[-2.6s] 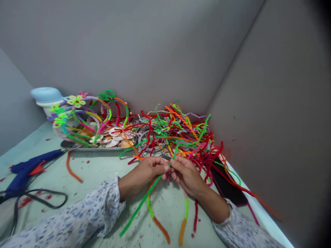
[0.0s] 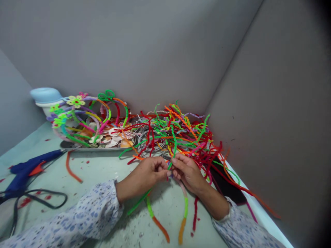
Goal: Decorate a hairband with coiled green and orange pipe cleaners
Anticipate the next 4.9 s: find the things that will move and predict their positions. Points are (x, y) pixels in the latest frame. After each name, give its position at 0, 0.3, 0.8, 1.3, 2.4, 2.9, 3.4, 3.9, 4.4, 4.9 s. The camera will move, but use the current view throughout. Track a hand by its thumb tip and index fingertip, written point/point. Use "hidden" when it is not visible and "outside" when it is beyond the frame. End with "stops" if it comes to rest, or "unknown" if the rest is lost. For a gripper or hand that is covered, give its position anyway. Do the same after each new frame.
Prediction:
green pipe cleaner: (169, 168) (165, 172) (169, 165) (171, 167) (172, 163) (175, 158) (176, 160) (178, 158) (178, 160) (182, 155)
left hand: (170, 173)/(167, 176) (172, 170)/(169, 175) (170, 164)/(169, 169) (170, 171)/(170, 175) (169, 169)/(168, 175) (169, 168)/(170, 171) (169, 169)/(168, 176) (171, 168)/(171, 168) (169, 171)/(166, 177) (168, 168)/(165, 167)
right hand: (173, 160)/(174, 165) (175, 159)/(176, 160) (177, 156)/(178, 157) (179, 154)/(180, 157) (183, 151)/(184, 152) (184, 151)/(183, 153) (182, 152)/(178, 155) (185, 149)/(182, 152) (187, 150)/(184, 153) (193, 148)/(188, 150)

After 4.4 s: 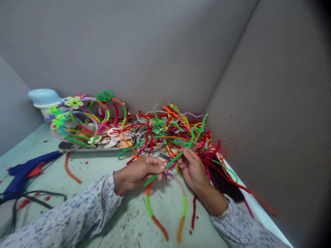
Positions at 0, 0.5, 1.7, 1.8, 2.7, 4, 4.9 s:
green pipe cleaner: (176, 158) (180, 154) (179, 159) (179, 159) (164, 166) (161, 170) (168, 164)
left hand: (167, 169)/(164, 175) (166, 167)/(163, 165) (162, 176)/(161, 180) (163, 177)/(162, 183) (171, 161)/(172, 169) (167, 168)/(166, 170) (170, 165)/(167, 174)
right hand: (184, 149)/(181, 151) (190, 146)/(186, 148) (188, 148)/(187, 149) (187, 148)/(186, 149) (177, 153)/(174, 155) (176, 154)/(174, 158) (175, 153)/(176, 168)

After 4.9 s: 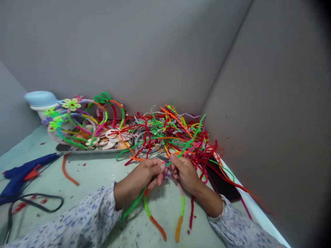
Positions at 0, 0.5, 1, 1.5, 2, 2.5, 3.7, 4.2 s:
green pipe cleaner: (165, 166) (158, 174) (157, 176) (157, 178) (161, 177) (168, 171) (147, 190) (142, 194)
right hand: (172, 155)/(174, 170) (174, 154)/(172, 168) (169, 159)/(169, 169) (170, 158)/(169, 161) (177, 151)/(175, 158) (181, 148)/(181, 154) (171, 156)/(168, 157) (177, 150)/(175, 159)

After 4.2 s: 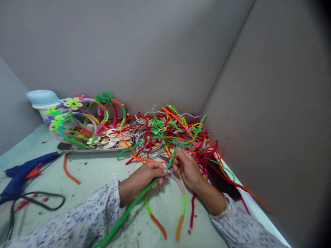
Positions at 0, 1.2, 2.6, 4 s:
green pipe cleaner: (143, 193) (142, 196) (138, 202) (144, 191)
left hand: (168, 171)/(166, 177) (168, 169)/(165, 175) (167, 166)/(164, 173) (168, 169)/(168, 171)
right hand: (178, 149)/(176, 158) (170, 155)/(171, 164) (168, 158)/(169, 165) (172, 157)/(171, 161)

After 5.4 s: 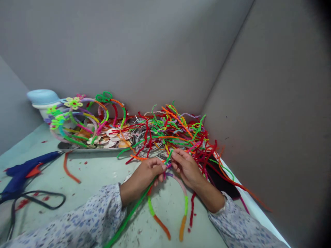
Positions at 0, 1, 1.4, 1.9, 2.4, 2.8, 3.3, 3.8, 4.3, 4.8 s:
green pipe cleaner: (143, 196) (138, 189) (142, 190) (141, 192) (141, 191) (141, 190) stops
left hand: (167, 167)/(165, 172) (165, 168)/(163, 170) (163, 163)/(161, 167) (163, 165)/(161, 169) (164, 166)/(162, 170) (164, 166)/(161, 170) (163, 164)/(161, 169) (164, 166)/(162, 170) (161, 164)/(159, 167) (165, 169)/(163, 173)
right hand: (173, 153)/(173, 156) (175, 154)/(174, 158) (179, 146)/(173, 158) (173, 156)/(175, 162) (174, 156)/(179, 160) (176, 158)/(181, 166) (180, 148)/(178, 161) (175, 155)/(178, 163) stops

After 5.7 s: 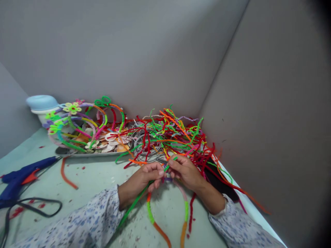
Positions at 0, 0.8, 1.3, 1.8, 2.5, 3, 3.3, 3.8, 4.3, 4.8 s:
left hand: (166, 172)/(162, 177) (163, 171)/(161, 175) (164, 172)/(163, 176) (164, 172)/(161, 177) (163, 172)/(161, 176) (164, 171)/(162, 175) (163, 171)/(161, 176) (161, 166)/(165, 175) (165, 170)/(164, 176) (166, 170)/(165, 178)
right hand: (169, 161)/(170, 169) (170, 161)/(169, 162) (168, 161)/(169, 167) (169, 160)/(170, 166) (174, 155)/(174, 163) (168, 163)/(170, 168) (170, 159)/(171, 167) (167, 161)/(167, 168) (167, 162)/(168, 168) (171, 158)/(171, 163)

